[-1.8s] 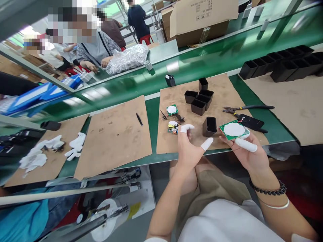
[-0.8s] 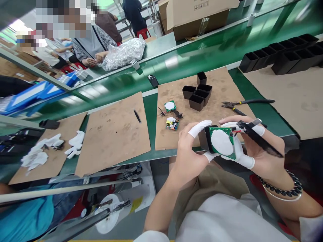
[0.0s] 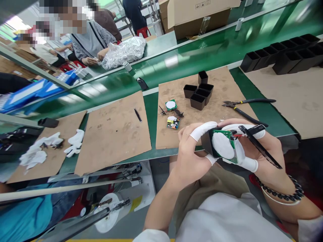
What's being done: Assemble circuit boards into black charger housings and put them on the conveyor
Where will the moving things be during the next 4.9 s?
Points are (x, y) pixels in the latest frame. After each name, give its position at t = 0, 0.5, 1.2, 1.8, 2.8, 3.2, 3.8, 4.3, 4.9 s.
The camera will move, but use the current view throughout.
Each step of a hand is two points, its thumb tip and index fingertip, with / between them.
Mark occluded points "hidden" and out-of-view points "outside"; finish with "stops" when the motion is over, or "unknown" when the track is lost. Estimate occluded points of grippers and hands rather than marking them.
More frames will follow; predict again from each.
green circuit board with wired plug cap: (224, 145) (222, 146) (210, 140) (245, 152) (214, 146) (214, 147) (219, 147) (218, 148) (216, 150)
left hand: (212, 148)/(216, 126) (211, 146)/(216, 127) (210, 145)/(210, 128) (210, 147)/(203, 128) (204, 149)/(209, 129) (203, 148)/(210, 130) (212, 152)/(211, 130) (209, 152)/(210, 130) (209, 151)/(211, 133)
right hand: (224, 152)/(228, 132) (223, 153)/(226, 132) (214, 148)/(211, 132) (238, 150)/(236, 134) (215, 154)/(218, 137) (217, 153)/(217, 139) (219, 157)/(229, 136) (217, 158)/(224, 137) (218, 157)/(221, 140)

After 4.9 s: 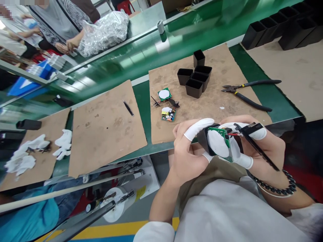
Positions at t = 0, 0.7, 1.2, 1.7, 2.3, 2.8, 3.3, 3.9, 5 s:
black charger housing: (203, 139) (208, 141) (204, 134) (204, 125) (207, 124) (204, 124) (207, 124) (205, 124) (202, 120)
green circuit board with wired plug cap: (219, 143) (216, 142) (208, 135) (207, 121) hidden hidden hidden hidden hidden
left hand: (210, 143)/(213, 123) (225, 147)/(212, 125) (222, 146)/(206, 122) (208, 130)/(201, 112) (203, 127)/(197, 114) (184, 141)/(177, 132) (212, 137)/(193, 116) (209, 129)/(206, 122) (204, 124)/(202, 119)
right hand: (221, 151)/(225, 132) (223, 151)/(222, 132) (216, 147)/(212, 119) (218, 120)/(211, 110) (203, 126)/(205, 114) (206, 127)/(203, 120) (206, 131)/(202, 120) (209, 128)/(209, 111) (210, 126)/(210, 107)

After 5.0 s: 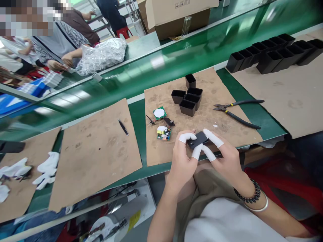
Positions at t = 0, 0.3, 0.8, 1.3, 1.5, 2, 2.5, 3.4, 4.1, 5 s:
left hand: (199, 144)/(197, 140) (197, 144)/(200, 138) (190, 140)/(191, 133) (189, 141)/(187, 131) (189, 141)/(188, 131) (189, 141)/(188, 131) (190, 141)/(188, 131) (192, 142)/(192, 133) (193, 142)/(194, 132) (188, 128)/(188, 127)
right hand: (205, 145)/(203, 129) (204, 143)/(202, 127) (204, 142)/(198, 132) (198, 145)/(196, 137) (199, 143)/(196, 133) (199, 144)/(198, 139) (198, 146)/(195, 143) (196, 139)/(192, 135) (205, 147)/(198, 131) (227, 138)/(227, 157)

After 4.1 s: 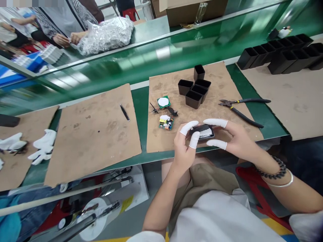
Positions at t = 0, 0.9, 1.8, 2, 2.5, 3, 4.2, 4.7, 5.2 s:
black charger housing: (203, 134) (200, 138) (212, 137) (215, 143) (221, 141) (214, 129) (228, 138) (207, 135) (192, 133)
left hand: (197, 133)/(198, 123) (192, 119)/(192, 119) (194, 121)/(196, 117) (196, 130)/(200, 122) (227, 157)/(197, 124) (204, 134)/(208, 127) (231, 155)/(219, 118) unknown
right hand: (208, 139)/(203, 122) (232, 131)/(229, 151) (228, 140)/(233, 115) (230, 131)/(232, 113) (226, 127)/(213, 121) (212, 137)/(208, 138) (218, 174)/(204, 168) (218, 154)/(186, 161) (202, 181)/(186, 186)

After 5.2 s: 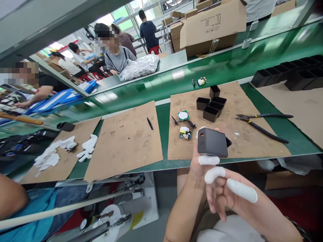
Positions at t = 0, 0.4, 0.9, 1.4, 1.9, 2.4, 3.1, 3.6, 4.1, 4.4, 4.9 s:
black charger housing: (212, 143) (226, 153) (227, 146) (224, 145) (219, 144) (217, 145) (210, 137) (236, 115) (252, 124) (261, 132) (261, 121)
green circuit board with wired plug cap: (202, 81) (202, 81) (202, 81) (202, 81) (202, 81) (202, 81) (202, 81) (184, 82) (176, 82) (204, 122) (204, 119)
left hand: (221, 150)/(208, 128) (231, 171)/(208, 145) (219, 153)/(214, 138) (219, 155)/(217, 140) (219, 155)/(216, 141) (216, 156)/(214, 140) (190, 139)/(192, 132) unknown
right hand: (226, 183)/(210, 187) (230, 143)/(219, 135) (232, 148)/(230, 138) (225, 145)/(224, 140) (223, 150)/(226, 142) (221, 150)/(220, 149) (214, 146)/(210, 145) (228, 138)/(224, 134) (230, 137)/(238, 133) (240, 130)/(231, 130) (247, 129)/(231, 132)

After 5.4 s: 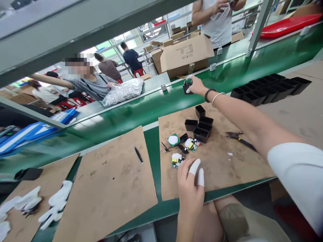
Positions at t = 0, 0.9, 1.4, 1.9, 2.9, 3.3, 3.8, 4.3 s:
black charger housing: (188, 87) (175, 114) stops
green circuit board with wired plug cap: (191, 144) (191, 144) (187, 145) (194, 156) (234, 221) (233, 221) (233, 228) (219, 198)
black charger housing: (200, 112) (199, 180) (197, 185) (201, 183) (210, 202) (210, 203) (213, 208) (215, 196)
left hand: (197, 170)/(201, 159) (203, 183)/(182, 166) (207, 187)/(186, 171) (213, 193)/(190, 168) (219, 206)/(210, 185) (219, 207)/(210, 187) (217, 210)/(212, 191) (233, 207)/(209, 179)
right hand: (187, 93)/(186, 82) (204, 182)/(189, 175) (192, 146)/(189, 141) unknown

